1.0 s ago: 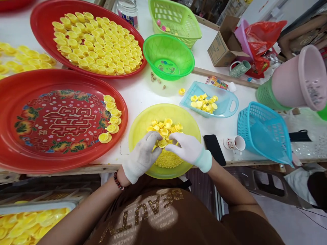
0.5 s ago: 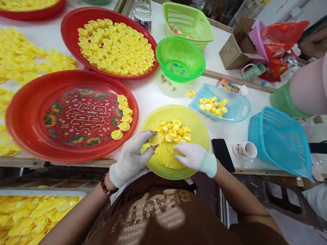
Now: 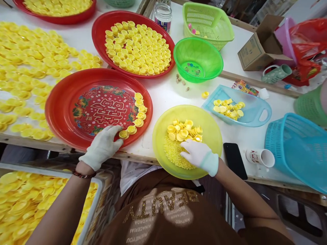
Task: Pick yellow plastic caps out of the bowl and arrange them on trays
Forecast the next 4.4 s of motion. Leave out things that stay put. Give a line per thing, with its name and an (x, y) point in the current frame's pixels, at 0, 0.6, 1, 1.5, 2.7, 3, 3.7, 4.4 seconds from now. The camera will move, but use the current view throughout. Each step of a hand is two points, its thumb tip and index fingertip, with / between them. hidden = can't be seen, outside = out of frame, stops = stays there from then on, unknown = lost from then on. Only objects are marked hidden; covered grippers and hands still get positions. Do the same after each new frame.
yellow plastic cap: hidden hidden (183, 139) (185, 140) (112, 138) (117, 137) stops
left hand: (120, 138)/(123, 130) (176, 128)/(182, 127) (183, 141)/(184, 142) (186, 139)/(184, 135) (107, 137)/(109, 137) (111, 132)/(109, 137) (183, 136)/(183, 132) (178, 144)/(179, 138)
right hand: (181, 152)/(184, 151) (183, 156)/(181, 158) (188, 144)/(185, 146) (192, 144)/(189, 146) (180, 156)/(184, 152) (180, 157)/(184, 151) (187, 156)/(185, 155) (190, 152)/(188, 154)

